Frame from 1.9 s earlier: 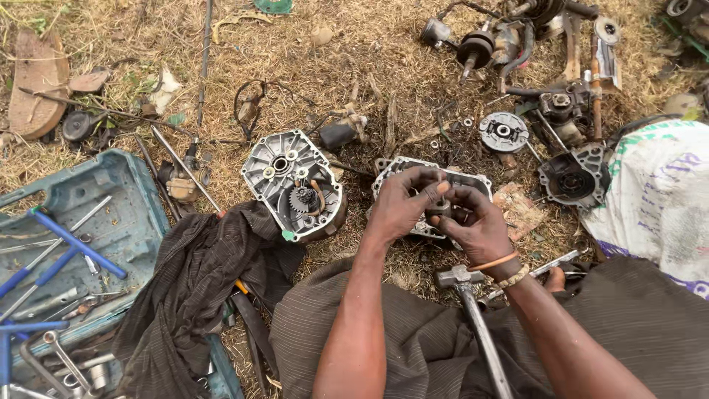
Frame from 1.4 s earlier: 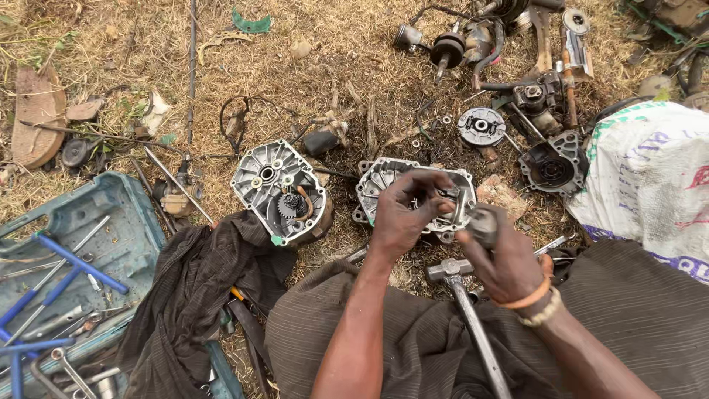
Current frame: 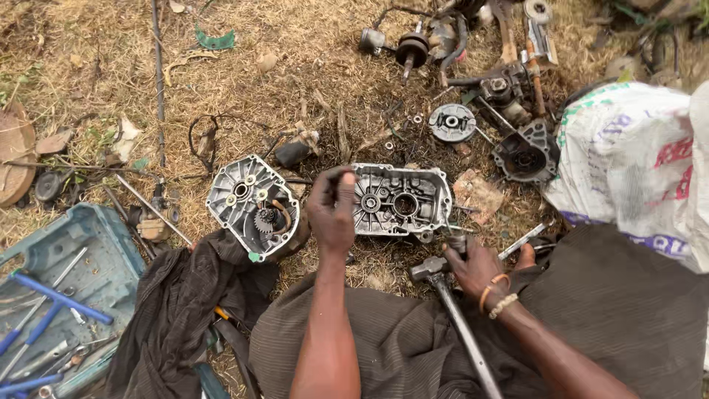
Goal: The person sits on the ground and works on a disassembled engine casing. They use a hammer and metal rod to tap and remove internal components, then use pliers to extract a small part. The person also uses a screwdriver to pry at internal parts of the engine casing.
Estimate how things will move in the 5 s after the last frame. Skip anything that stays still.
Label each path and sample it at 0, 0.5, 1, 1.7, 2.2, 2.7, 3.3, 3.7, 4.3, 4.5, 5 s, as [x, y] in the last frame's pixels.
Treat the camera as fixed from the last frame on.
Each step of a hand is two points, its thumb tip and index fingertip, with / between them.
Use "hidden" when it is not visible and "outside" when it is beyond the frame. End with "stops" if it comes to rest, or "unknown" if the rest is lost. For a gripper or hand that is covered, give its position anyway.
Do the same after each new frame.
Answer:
cylindrical metal socket tool: [456, 243] [468, 229] [452, 213] [530, 203] [501, 229] [482, 227] [454, 234] [447, 233] [460, 239] [529, 238] [515, 222]
left hand: [351, 181]/[354, 173] [438, 234]/[438, 234] [446, 224]/[437, 209] [366, 180]/[367, 174] [348, 178]/[350, 172] [393, 191]/[389, 183] [458, 236]/[454, 225] [454, 225]/[444, 238] [340, 194]/[361, 183] [342, 192]/[359, 183] [334, 194]/[348, 182]
right hand: [448, 246]/[454, 244] [465, 237]/[458, 233] [455, 224]/[444, 224] [522, 234]/[511, 236] [524, 256]/[511, 256] [515, 256]/[504, 266] [473, 267]/[464, 266] [468, 254]/[466, 244] [480, 255]/[476, 257] [510, 253]/[506, 245] [513, 242]/[507, 242]

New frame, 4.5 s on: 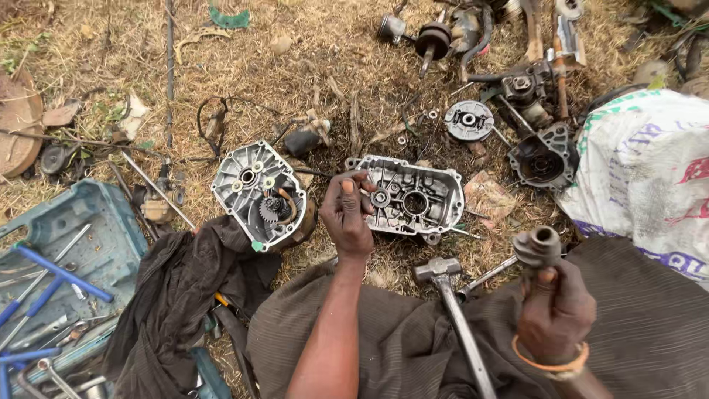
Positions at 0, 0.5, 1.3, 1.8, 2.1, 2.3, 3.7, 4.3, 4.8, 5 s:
cylindrical metal socket tool: [538, 246] [525, 229] [575, 249] [424, 241] [396, 231] [394, 232] [228, 220] [231, 385] outside outside
dark cloth rag: [186, 301] [186, 301] [186, 301] [186, 301] [186, 301] [186, 301] [186, 301] [97, 398] [195, 386] [195, 386]
yellow-handled pliers: hidden hidden hidden hidden hidden hidden hidden [209, 255] [209, 255] [208, 240]
thin metal stud: hidden hidden hidden [437, 258] [411, 255] [411, 257] [251, 218] [258, 378] outside outside
left hand: [350, 186]/[367, 178] [341, 188]/[357, 176] [345, 190]/[356, 180] [416, 213]/[436, 218] [380, 198]/[407, 211] [380, 201]/[408, 214] [213, 203]/[202, 189] outside outside outside
right hand: [518, 260]/[513, 251] [521, 249]/[514, 248] [520, 252]/[514, 249] [443, 283]/[447, 264] [442, 348]/[492, 324] outside/[481, 382] [549, 240]/[549, 234] [451, 237]/[438, 236] [249, 270]/[249, 252] [244, 261]/[242, 234]

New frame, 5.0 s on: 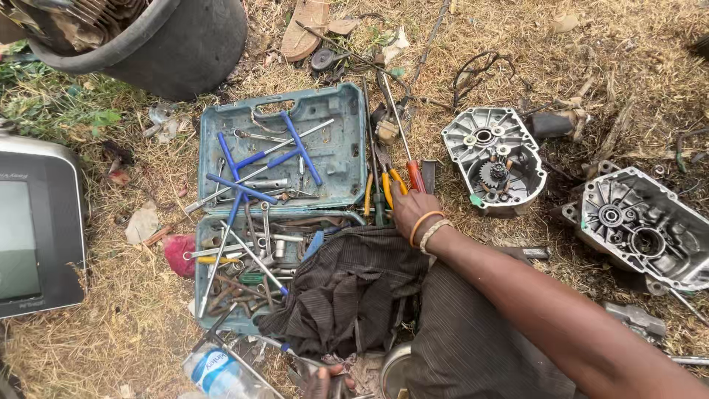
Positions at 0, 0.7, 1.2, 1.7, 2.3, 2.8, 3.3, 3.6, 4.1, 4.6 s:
cylindrical metal socket tool: [336, 388] [422, 265] [630, 257] [690, 283] [619, 246] [500, 243] [598, 263] [589, 261] [236, 249] hidden
yellow-handled pliers: [390, 180] [550, 187] outside outside outside outside outside outside outside outside
thin metal stud: [345, 381] [453, 253] [650, 284] [691, 313] [626, 271] hidden hidden hidden hidden hidden
left hand: [322, 362]/[339, 357] [408, 263]/[426, 254] [664, 253]/[632, 250] outside/[687, 277] [650, 230]/[623, 240] [495, 205]/[509, 222] [597, 264]/[599, 252] [598, 263]/[589, 248] [251, 234]/[234, 234] [597, 287]/[591, 240]
right hand: [396, 213]/[403, 189] [501, 195]/[485, 173] [706, 397]/[665, 331] outside/[669, 384] [654, 379]/[631, 327] outside outside outside outside outside/[683, 291]

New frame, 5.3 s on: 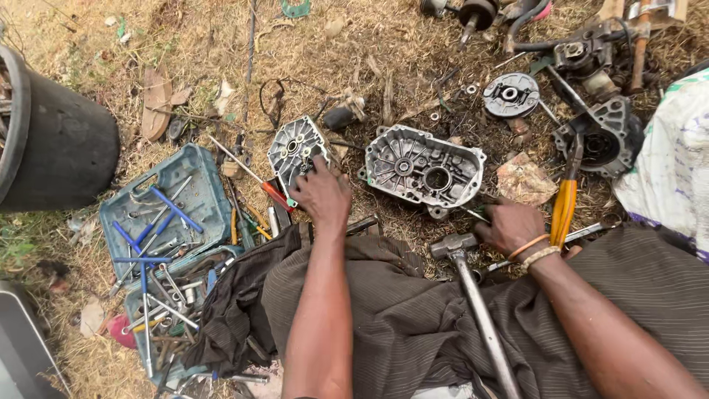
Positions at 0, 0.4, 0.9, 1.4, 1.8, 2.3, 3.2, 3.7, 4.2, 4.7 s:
cylindrical metal socket tool: hidden hidden hidden [556, 215] [465, 233] [431, 203] [417, 228] [414, 227] [463, 217] [464, 206]
engine casing with long studs: [424, 168] [416, 165] [439, 155] [454, 128] [354, 130] [343, 181] [323, 182] stops
silver engine cover with gear: [299, 155] [310, 161] [346, 179] stops
dark cloth rag: [235, 310] [235, 310] [235, 310] [235, 310] [235, 310] [235, 310] [240, 304] [274, 307] [265, 246] [255, 285]
left hand: [348, 173]/[318, 161] [345, 162]/[339, 175] [414, 180]/[425, 122] [403, 130]/[421, 116] [317, 89]/[335, 76] [273, 321]/[239, 301] [225, 338]/[224, 325] [256, 321]/[246, 317] [279, 260]/[271, 236] [450, 219]/[451, 194]
right hand: [477, 226]/[492, 216] [465, 232]/[475, 232] [506, 210]/[511, 221] [519, 223]/[528, 223] [443, 206]/[451, 226] [414, 184]/[418, 196] [417, 248]/[414, 203] [439, 206]/[406, 213] [487, 193]/[448, 208] [459, 206]/[456, 203]

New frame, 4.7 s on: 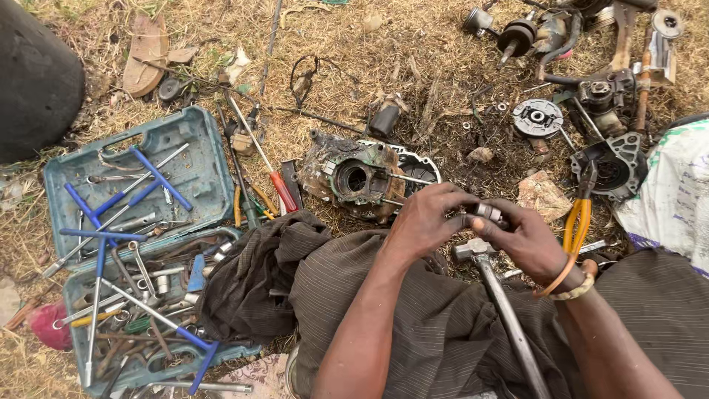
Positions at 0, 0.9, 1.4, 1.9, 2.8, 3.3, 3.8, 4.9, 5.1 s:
cylindrical metal socket tool: [485, 214] [468, 185] [462, 187] [455, 180] [456, 184] [446, 181] [443, 185] [414, 194] [420, 191]
left hand: [473, 225]/[474, 201] [446, 193]/[460, 170] [446, 187]/[454, 172] [445, 188]/[451, 168] [452, 179]/[450, 172] [448, 182]/[446, 165] [435, 200]/[436, 169] [413, 206]/[418, 180] [412, 205]/[418, 176]
right hand: [482, 213]/[471, 211] [481, 184]/[481, 169] [467, 175]/[469, 160] [460, 187]/[458, 169] [451, 193]/[454, 166] [457, 184]/[453, 168] [443, 188]/[449, 179] [420, 189]/[416, 192] [415, 193]/[419, 183]

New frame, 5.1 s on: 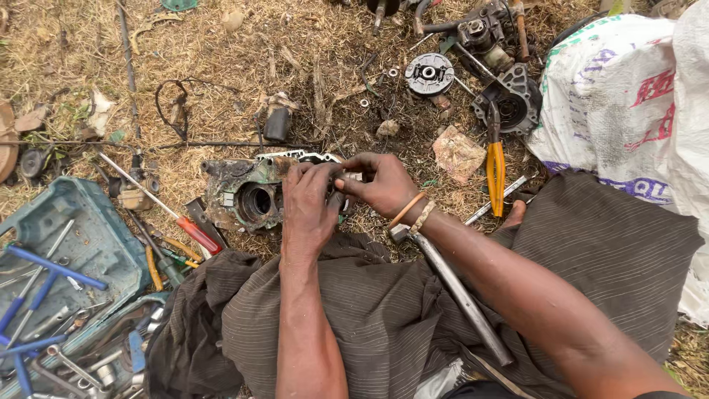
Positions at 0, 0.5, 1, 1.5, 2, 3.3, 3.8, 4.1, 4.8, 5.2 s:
cylindrical metal socket tool: [346, 180] [350, 174] [344, 176] [355, 170] [362, 168] [370, 160] stops
yellow-handled pliers: [495, 163] [495, 163] [457, 180] [441, 164] stops
long steel ring wrench: [487, 206] [487, 206] [487, 206] [487, 212] [403, 164] [355, 189] [358, 169] [356, 167] [353, 166] [377, 187]
left hand: [343, 196]/[338, 166] [350, 184]/[341, 157] [348, 178]/[336, 163] [365, 176]/[343, 162] [368, 171]/[348, 160] [374, 162]/[367, 148] [372, 173]/[365, 154] [370, 173]/[362, 149] stops
right hand: [341, 184]/[343, 171] [396, 156]/[411, 131] [470, 165]/[473, 171] [487, 206]/[469, 193] [393, 157]/[401, 175] [377, 143]/[377, 157] [375, 152]/[381, 150] [374, 151]/[374, 153] [368, 157]/[373, 159] [411, 163]/[403, 164]

